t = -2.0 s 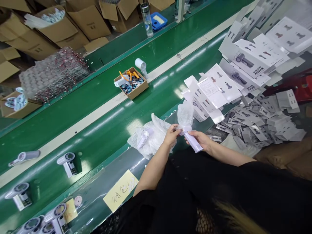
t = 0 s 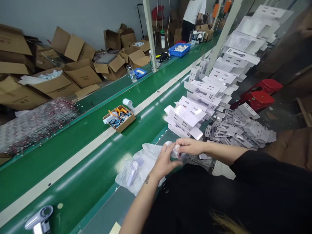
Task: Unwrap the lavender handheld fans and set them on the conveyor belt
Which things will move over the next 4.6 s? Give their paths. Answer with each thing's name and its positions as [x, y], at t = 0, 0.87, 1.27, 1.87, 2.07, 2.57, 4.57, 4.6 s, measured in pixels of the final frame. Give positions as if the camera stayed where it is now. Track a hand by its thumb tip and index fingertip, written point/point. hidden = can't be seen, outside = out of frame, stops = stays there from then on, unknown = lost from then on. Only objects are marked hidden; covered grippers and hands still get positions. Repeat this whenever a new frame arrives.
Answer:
lavender handheld fan: [174, 150] [137, 148] [156, 144] [160, 146] hidden hidden hidden hidden
bubble wrap bag: [173, 150] [135, 148] [153, 144] [158, 145] [159, 139] [160, 144] hidden hidden
white fan retail box: [176, 129] [157, 120] [163, 142] [162, 144] [161, 143] [162, 145] [163, 101] [165, 98]
left hand: [179, 162]/[175, 147] [126, 150]/[122, 154] [143, 145]/[140, 147] [160, 147]/[160, 148] [163, 142]/[163, 142] [169, 150]/[165, 144] outside outside
right hand: [177, 149]/[180, 151] [160, 128]/[163, 114] [168, 149]/[165, 137] [168, 152]/[164, 137] [167, 152]/[163, 138] [167, 152]/[163, 141] [152, 139]/[151, 135] [152, 139]/[151, 135]

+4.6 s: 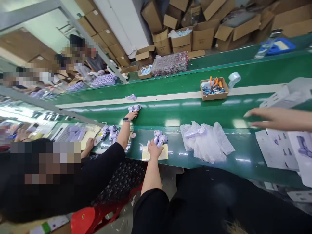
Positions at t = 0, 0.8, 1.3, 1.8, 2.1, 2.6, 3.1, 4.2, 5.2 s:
lavender handheld fan: [162, 140] [182, 139] [265, 143] [266, 166] [257, 165] [257, 169] [257, 174] [280, 163] [257, 135]
lavender handheld fan: [156, 136] [173, 136] stops
bubble wrap bag: hidden [226, 137] [225, 136] [222, 139] [236, 143] [229, 146] [243, 143] [269, 161] [242, 132]
white fan retail box: hidden hidden hidden hidden hidden hidden hidden outside [282, 141]
left hand: [162, 148]/[152, 140] [184, 144]/[181, 140] [236, 149]/[234, 148] [226, 148]/[226, 149] [239, 150]/[237, 151] [241, 152]/[235, 149] [239, 157]/[239, 157] [267, 163]/[270, 150] [246, 130]/[236, 123]
right hand: [249, 123]/[249, 118] [222, 153]/[223, 152] [264, 139]/[260, 139] [266, 162]/[264, 161] [261, 162]/[252, 155] [256, 163]/[251, 159] [254, 167]/[254, 165] [310, 163]/[301, 167] [290, 133]/[283, 131]

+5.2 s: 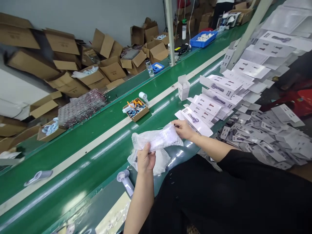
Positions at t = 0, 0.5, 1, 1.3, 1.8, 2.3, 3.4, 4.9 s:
lavender handheld fan: [160, 140] [168, 140] hidden hidden hidden hidden hidden hidden
lavender handheld fan: [126, 181] [126, 181] [126, 181] [126, 181] [126, 181] [148, 148] [187, 149] [177, 148]
bubble wrap bag: [157, 140] [168, 139] [168, 140] hidden hidden hidden hidden hidden
bubble wrap bag: hidden hidden hidden [159, 141] [159, 141] [159, 141] [168, 140] [178, 148]
white fan retail box: [176, 130] [171, 138] [171, 141] [169, 114] [163, 99] [171, 93] stops
left hand: [149, 144]/[146, 140] [167, 143]/[165, 142] [175, 147]/[172, 140] [157, 148]/[157, 146] [129, 185]/[124, 192] [150, 152]/[154, 155] [178, 148]/[179, 148] [173, 148]/[172, 146]
right hand: [173, 125]/[170, 126] [171, 133]/[171, 133] [172, 135]/[170, 136] [166, 106]/[164, 103] [160, 92]/[159, 89] [152, 142]/[154, 142] [181, 143]/[184, 141] [207, 141]/[203, 128]

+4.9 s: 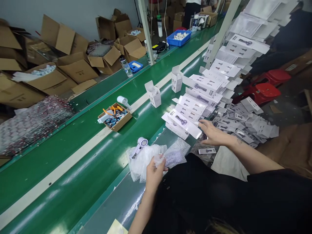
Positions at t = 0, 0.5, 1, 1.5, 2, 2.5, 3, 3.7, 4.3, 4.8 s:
lavender handheld fan: [139, 148] [139, 148] [139, 148] [139, 148] [139, 148] [139, 148] [151, 134] [165, 137] [161, 156] [166, 152]
lavender handheld fan: [170, 158] [146, 146] [129, 112] [137, 104] hidden hidden hidden hidden hidden hidden
bubble wrap bag: [171, 157] [144, 149] [128, 118] [136, 108] hidden hidden hidden hidden hidden hidden
white fan retail box: [185, 124] [159, 111] [142, 114] [145, 109] [138, 106] [136, 106] [131, 109] stops
left hand: [166, 159]/[165, 156] [139, 151]/[136, 150] [126, 118]/[122, 118] [135, 105]/[134, 105] [146, 110]/[144, 110] [138, 131]/[136, 129] [151, 141]/[150, 141] [130, 152]/[130, 153] [140, 159]/[138, 153] [153, 159]/[150, 154]
right hand: [198, 144]/[193, 131] [168, 105]/[165, 104] [139, 111]/[135, 111] [144, 109]/[140, 110] [141, 111]/[140, 111] [137, 103]/[135, 103] [147, 134]/[148, 136] [161, 133]/[159, 134] [158, 153]/[154, 156] [162, 151]/[159, 152]

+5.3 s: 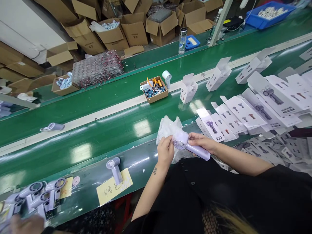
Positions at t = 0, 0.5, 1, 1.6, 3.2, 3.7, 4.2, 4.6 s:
lavender handheld fan: [191, 146] [193, 147] [192, 139] [182, 128] [209, 129] hidden hidden hidden
lavender handheld fan: [115, 170] [115, 170] [115, 170] [115, 170] [115, 170] [115, 170] [158, 144] [194, 124]
bubble wrap bag: [171, 131] [174, 124] [174, 130] [179, 124] [210, 127] hidden hidden hidden
white fan retail box: [210, 125] [210, 125] [210, 125] [209, 124] hidden [198, 97] [182, 94] [182, 94]
left hand: [173, 139]/[174, 138] [144, 163]/[149, 157] [186, 137]/[184, 131] [178, 127]/[175, 127] [210, 134]/[212, 130] [140, 145]/[140, 144] unknown

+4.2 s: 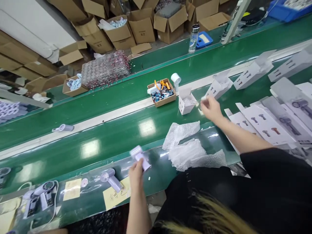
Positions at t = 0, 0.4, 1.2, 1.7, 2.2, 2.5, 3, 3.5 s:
lavender handheld fan: [167, 152] [206, 133] [213, 154] [215, 155] [210, 154] [212, 153] [217, 149] [212, 138]
bubble wrap bag: [186, 131] [185, 130] [189, 137] [189, 139] [191, 137] [194, 139] [202, 142] [207, 138]
right hand: [196, 109]/[196, 103] [202, 129]/[201, 129] [214, 152]/[205, 136] [214, 154]/[205, 147] [207, 149]/[206, 143] [209, 146]/[209, 144] [212, 139]/[214, 140] [220, 135]/[226, 136]

